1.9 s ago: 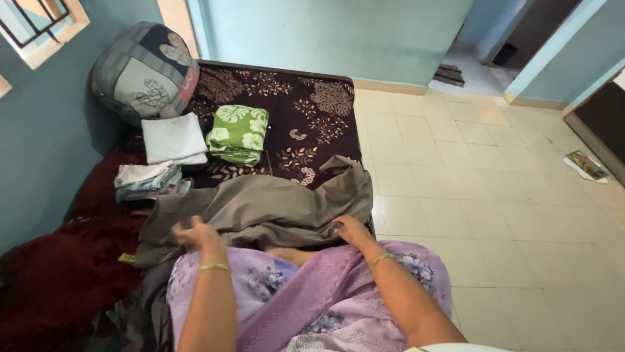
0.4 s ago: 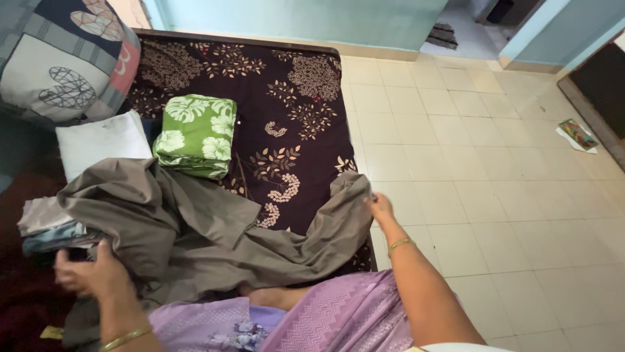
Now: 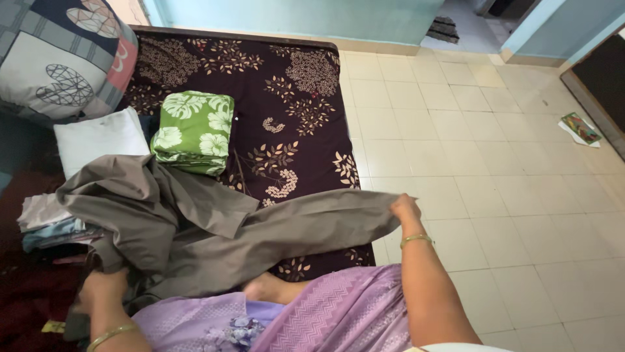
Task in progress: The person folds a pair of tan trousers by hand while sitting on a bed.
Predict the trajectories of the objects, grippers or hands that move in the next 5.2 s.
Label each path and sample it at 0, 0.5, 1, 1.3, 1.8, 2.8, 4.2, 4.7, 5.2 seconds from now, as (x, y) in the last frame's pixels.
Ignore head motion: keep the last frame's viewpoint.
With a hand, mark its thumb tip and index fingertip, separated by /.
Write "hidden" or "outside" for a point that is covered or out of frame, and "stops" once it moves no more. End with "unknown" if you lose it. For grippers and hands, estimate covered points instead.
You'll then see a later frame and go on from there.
tan trousers: (200, 235) (195, 234) (173, 248) (182, 253) (180, 258) (177, 250) (175, 248) (174, 246) (168, 261)
left hand: (130, 268)/(97, 274) (111, 243)/(87, 251) (19, 273)/(7, 267) (78, 254)/(36, 260) (80, 289)/(51, 302) outside (238, 288)/(241, 252) (224, 279)/(223, 242) (232, 275)/(232, 252)
right hand: (390, 203)/(397, 196) (349, 216)/(349, 210) (364, 199)/(365, 197) (365, 207)/(365, 204) (375, 236)/(375, 229) (391, 197)/(392, 192) (358, 217)/(358, 217) (354, 213)/(352, 214) (404, 186)/(407, 179)

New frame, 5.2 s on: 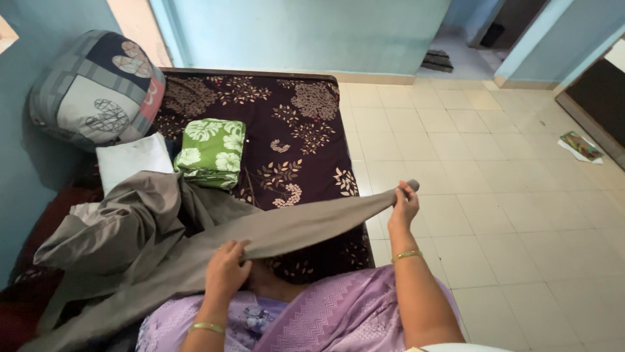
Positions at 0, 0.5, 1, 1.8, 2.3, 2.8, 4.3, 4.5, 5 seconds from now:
tan trousers: (190, 249) (191, 245) (192, 250) (182, 260) (182, 259) (189, 253) (203, 242) stops
left hand: (244, 262)/(244, 242) (243, 265)/(244, 256) (259, 290)/(255, 286) (262, 269)/(257, 266) (138, 222)/(132, 224) (150, 221)/(143, 222) (173, 221)/(167, 219) stops
right hand: (396, 189)/(399, 183) (400, 184)/(400, 178) (379, 223)/(388, 221) (352, 217)/(363, 215) (283, 221)/(282, 208) (240, 198)/(251, 191) (371, 220)/(378, 221) (374, 202)/(380, 205) (374, 214)/(381, 216)

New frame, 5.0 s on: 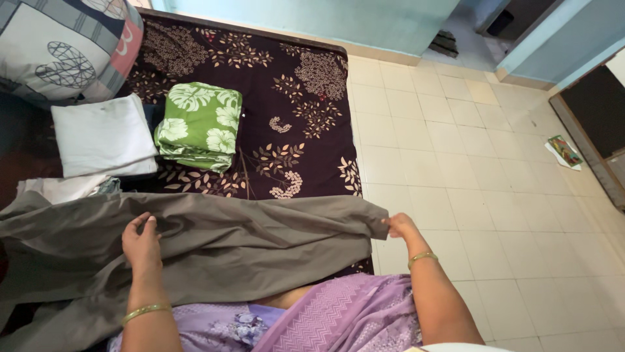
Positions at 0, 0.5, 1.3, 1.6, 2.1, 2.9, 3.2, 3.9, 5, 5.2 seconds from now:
tan trousers: (190, 242) (191, 243) (193, 240) (202, 244) (196, 246) (208, 250) (202, 246) (185, 264) (177, 285) (186, 283)
left hand: (152, 217)/(149, 215) (153, 216)/(149, 214) (162, 213)/(155, 209) (208, 245)/(208, 223) (111, 232)/(94, 228) (49, 247)/outside (46, 246)/outside outside (252, 306)/(252, 296) (249, 303)/(250, 296)
right hand: (377, 218)/(383, 220) (382, 201)/(382, 205) (404, 194)/(407, 185) (420, 193)/(424, 192) (417, 194)/(419, 192) (424, 201)/(427, 195) (417, 199)/(419, 196) (405, 224)/(398, 218) (331, 263)/(329, 257) (323, 284)/(315, 282)

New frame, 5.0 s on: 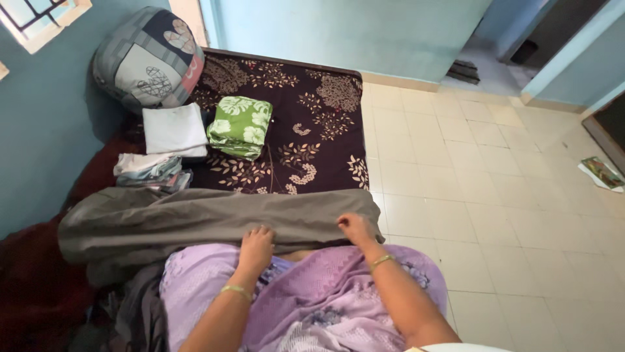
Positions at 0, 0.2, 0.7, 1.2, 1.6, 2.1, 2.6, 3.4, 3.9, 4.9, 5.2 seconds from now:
tan trousers: (220, 220) (226, 220) (229, 224) (229, 222) (223, 224) (227, 218) (231, 221) (287, 229) (244, 190) (273, 214) (273, 218)
left hand: (272, 244)/(273, 236) (270, 244)/(272, 239) (272, 250)/(275, 249) (279, 255)/(281, 249) (287, 246)/(285, 244) (264, 225)/(275, 229) (189, 217)/(200, 205) (130, 207)/(142, 201) (261, 258)/(256, 254) (235, 301)/(221, 273) (253, 320)/(261, 302)
right hand: (339, 223)/(339, 220) (332, 239)/(325, 236) (336, 248)/(325, 246) (321, 250)/(315, 246) (307, 233)/(290, 242) (341, 216)/(334, 211) (356, 219)/(349, 217) (465, 182)/(466, 179) (405, 90)/(402, 92) (252, 258)/(249, 242) (264, 274)/(250, 264)

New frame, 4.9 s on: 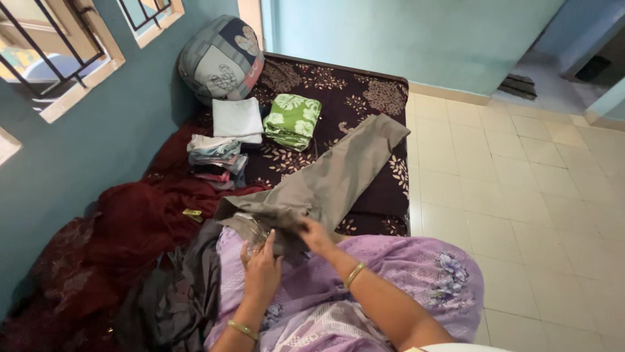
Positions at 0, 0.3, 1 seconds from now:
left hand: (281, 257)/(272, 230) (297, 272)/(305, 256) (304, 272)/(306, 261)
right hand: (296, 227)/(293, 213) (306, 238)/(295, 227) (305, 273)/(299, 248)

